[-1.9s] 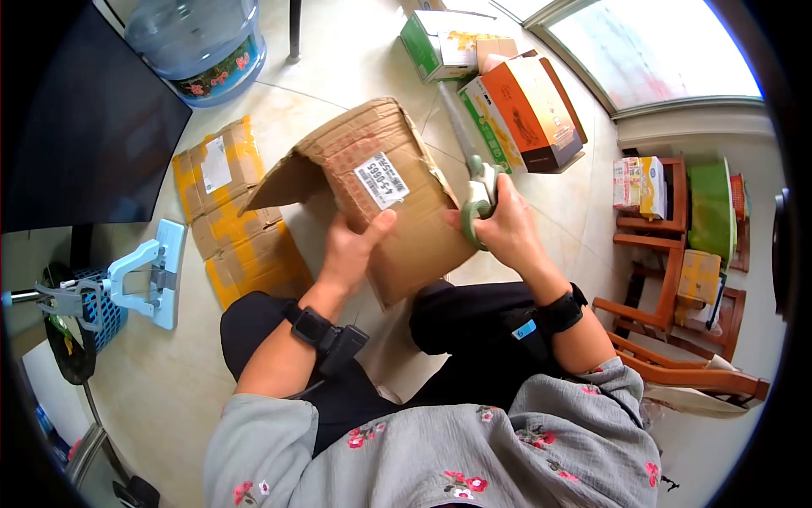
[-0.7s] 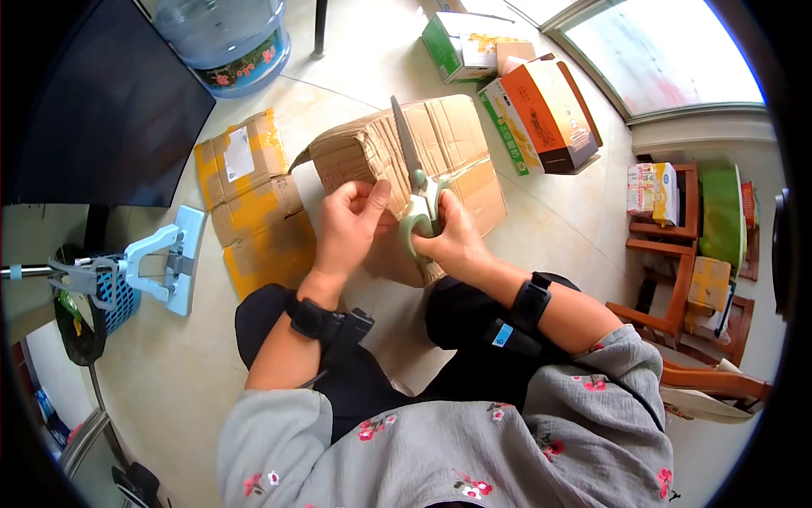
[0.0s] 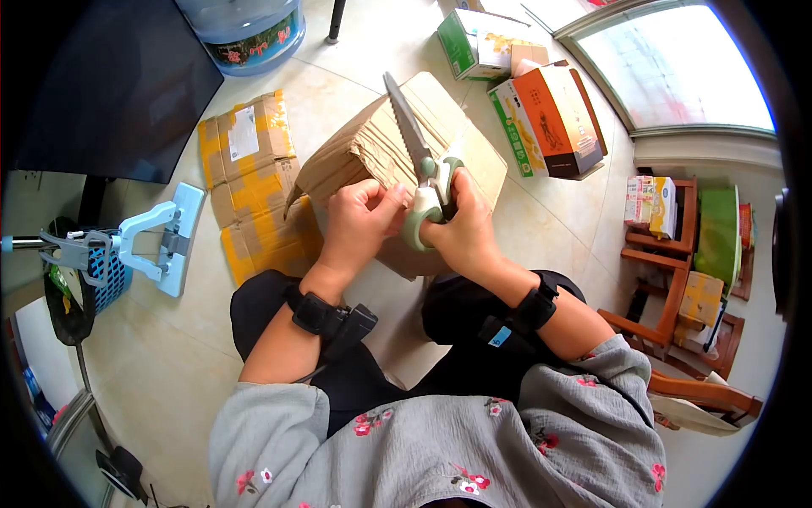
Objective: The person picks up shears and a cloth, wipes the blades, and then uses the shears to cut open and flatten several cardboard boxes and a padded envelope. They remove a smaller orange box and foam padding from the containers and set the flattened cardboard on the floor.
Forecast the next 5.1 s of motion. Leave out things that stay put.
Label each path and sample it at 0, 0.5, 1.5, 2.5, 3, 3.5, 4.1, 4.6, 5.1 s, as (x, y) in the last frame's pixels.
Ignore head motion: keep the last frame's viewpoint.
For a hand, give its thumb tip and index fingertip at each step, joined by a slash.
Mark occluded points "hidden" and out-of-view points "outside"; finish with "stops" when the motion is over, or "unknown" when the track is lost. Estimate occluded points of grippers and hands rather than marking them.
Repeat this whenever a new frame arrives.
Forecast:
green-handled shears: (429, 175) (451, 169) (509, 168) (531, 225) (486, 239) (477, 242) (475, 200) (474, 157) (464, 169)
brown cardboard box with red print: (400, 165) (409, 171) (414, 175) (386, 178) (381, 199) (387, 201) (397, 191) (429, 214) (422, 221)
left hand: (404, 185)/(398, 208) (408, 200)/(396, 219) (401, 195)/(412, 148) (317, 204)/(351, 161) (317, 211)/(347, 171) (317, 209)/(355, 174) (323, 203)/(353, 169) (402, 206)/(412, 190) (411, 210)/(419, 198)
right hand: (417, 216)/(441, 186) (429, 201)/(437, 187) (473, 206)/(472, 204) (533, 236)/(535, 265) (494, 232)/(483, 275) (486, 236)/(474, 279) (465, 208)/(468, 226) (448, 196)/(488, 179) (433, 210)/(473, 187)

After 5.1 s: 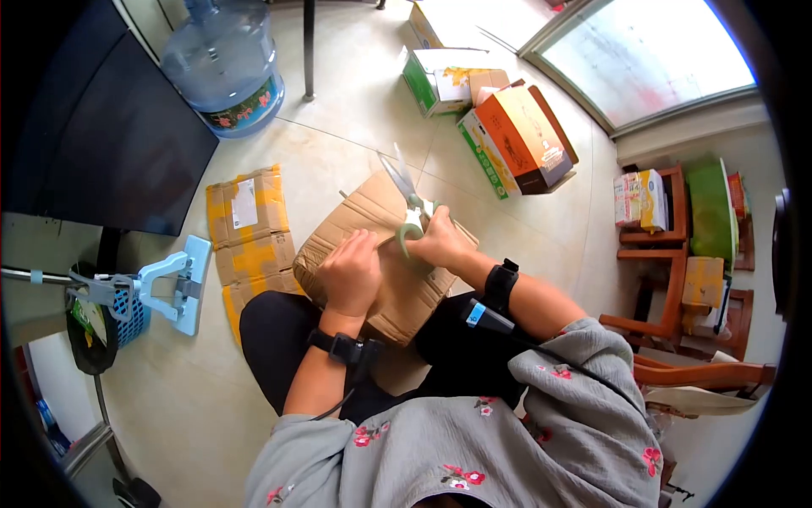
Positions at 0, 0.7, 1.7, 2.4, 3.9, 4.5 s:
green-handled shears: (417, 204) (420, 197) (387, 195) (379, 169) (439, 288) (443, 284)
brown cardboard box with red print: (383, 254) (364, 227) (324, 212) (359, 236) (381, 208) (380, 208)
left hand: (368, 245)/(373, 235) (299, 247)/(293, 251) (325, 225)/(331, 197) (351, 235)/(325, 192) (334, 265)/(334, 266) (336, 267)/(338, 268)
right hand: (392, 244)/(431, 219) (405, 226)/(436, 204) (382, 219)/(398, 202) (377, 193)/(397, 176) (452, 275)/(467, 318) (449, 283)/(477, 309)

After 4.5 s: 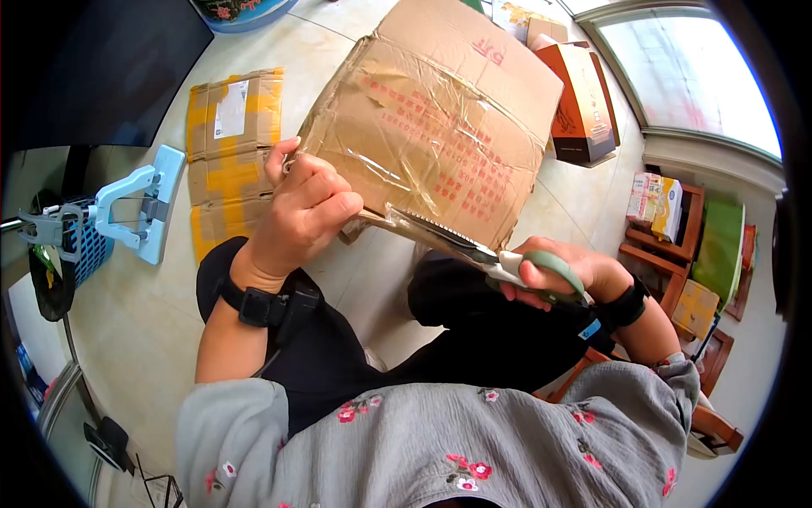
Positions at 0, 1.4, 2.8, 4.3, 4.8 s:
green-handled shears: (495, 260) (463, 210) (448, 250) (573, 90) (592, 80)
brown cardboard box with red print: (429, 133) (312, 94) (354, 104) (404, 199) (431, 193)
left hand: (345, 205)/(351, 211) (327, 159)/(324, 149) (362, 191)/(368, 189) (285, 176)/(277, 152) (411, 204)/(403, 189)
right hand: (514, 267)/(526, 299) (471, 228)/(465, 266) (447, 230)/(476, 309) (567, 133)/(546, 112) (548, 122)/(543, 95)

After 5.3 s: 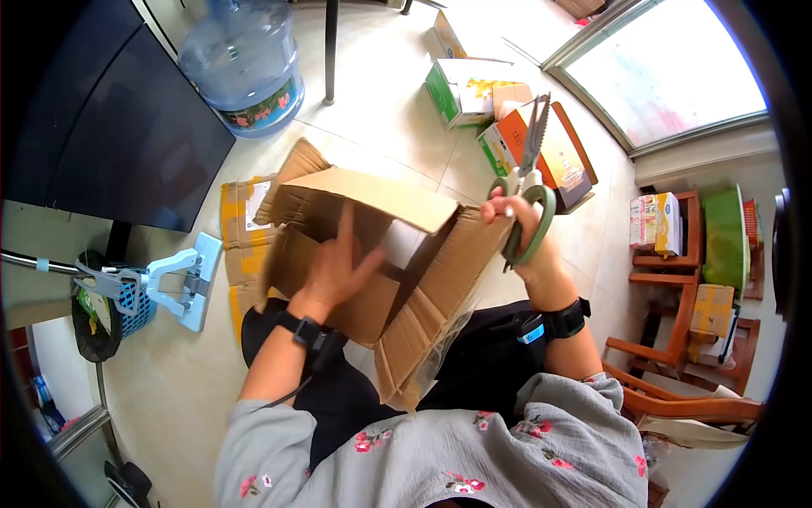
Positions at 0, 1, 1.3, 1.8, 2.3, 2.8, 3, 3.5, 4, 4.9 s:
green-handled shears: (523, 180) (503, 203) (444, 241) (603, 140) (512, 203) (459, 177) (450, 159) (458, 165) (561, 130) (514, 177)
brown cardboard box with red print: (378, 267) (363, 218) (348, 223) (435, 165) (375, 267) (353, 243) (346, 220) (337, 226) (396, 236) (359, 174)
left hand: (382, 252)/(356, 213) (332, 318)/(332, 274) (345, 236)/(340, 213) (319, 291)/(319, 250) (361, 384)/(376, 365) (326, 323)/(354, 311) (341, 297)/(371, 287) (353, 266)/(335, 239) (385, 360)/(382, 320) (323, 277)/(309, 264)
right hand: (500, 198)/(496, 192) (473, 253)/(478, 228) (429, 282)/(429, 259) (576, 149)/(577, 142) (498, 212)/(491, 225) (451, 193)/(469, 189) (443, 174)/(454, 169) (446, 189)/(456, 177) (561, 134)/(534, 134) (485, 195)/(487, 197)

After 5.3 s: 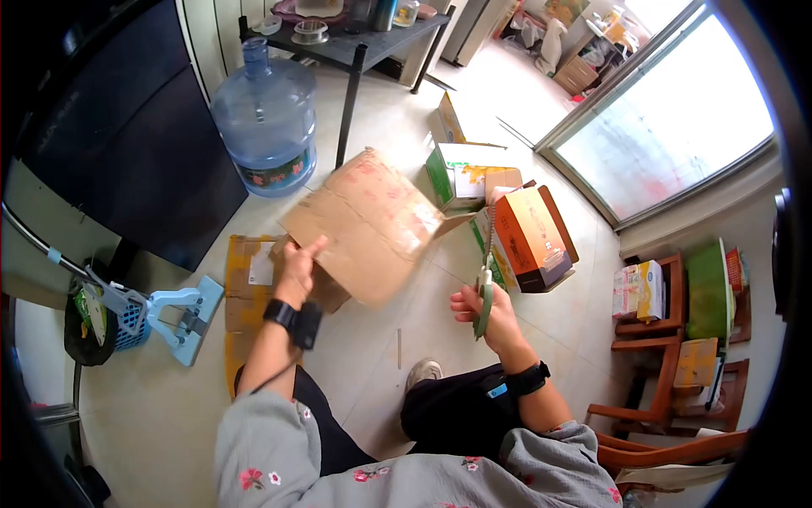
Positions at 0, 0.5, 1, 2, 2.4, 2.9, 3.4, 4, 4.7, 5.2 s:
green-handled shears: (486, 273) (507, 290) (524, 276) (514, 289) (523, 287) (571, 272) (566, 272) (545, 262) (521, 278) (508, 266)
brown cardboard box with red print: (365, 229) (416, 299) (435, 284) (404, 286) (418, 296) (462, 297) (400, 274) (351, 276) (373, 288) (373, 288)
flattened cardboard with yellow tape: (254, 302) (254, 302) (254, 302) (254, 302) (254, 302) (254, 302) (254, 302) (254, 302) (264, 318) (222, 258)
left hand: (322, 238)/(316, 228) (417, 385)/(442, 373) (386, 325)/(384, 305) (411, 251)/(390, 211) (376, 263)/(379, 242) (346, 313)/(348, 293) (283, 264)/(287, 257) (296, 285)/(293, 286) (254, 358)/(225, 349) (195, 299)/(195, 278)
right hand: (466, 285)/(467, 290) (488, 290)/(488, 302) (493, 289)/(510, 283) (481, 302)/(502, 297) (491, 308)/(502, 290) (546, 296)/(527, 278) (548, 274)/(544, 274) (522, 273)/(519, 276) (505, 286)/(504, 288) (489, 275)/(489, 275)

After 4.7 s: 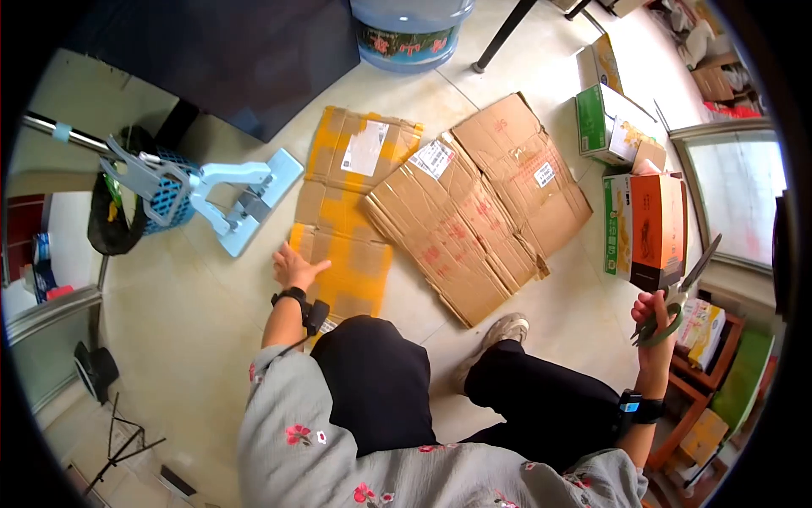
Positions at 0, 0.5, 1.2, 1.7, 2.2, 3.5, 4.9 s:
green-handled shears: (678, 292) (681, 277) (693, 331) (693, 323) (691, 307) (658, 240) (618, 260)
brown cardboard box with red print: (480, 210) (480, 210) (480, 210) (480, 210) (462, 203) (432, 190) (432, 190)
flattened cardboard with yellow tape: (349, 216) (349, 117) (501, 212) (506, 188) (481, 179) (439, 166) (439, 166)
orange box: (657, 229) (657, 229) (657, 229) (657, 229) (657, 229) (638, 221) (543, 245)
left hand: (323, 262)/(287, 245) (264, 189)/(272, 154) (444, 210)/(445, 187) (433, 197)/(381, 181) (398, 228)/(381, 236) (634, 255)/(619, 208) (537, 285)/(526, 223)
right hand: (661, 292)/(655, 291) (662, 277)/(657, 274) (678, 328)/(672, 327) (677, 320)/(670, 317) (676, 306)/(670, 306) (653, 244)/(657, 249) (610, 276)/(616, 278)

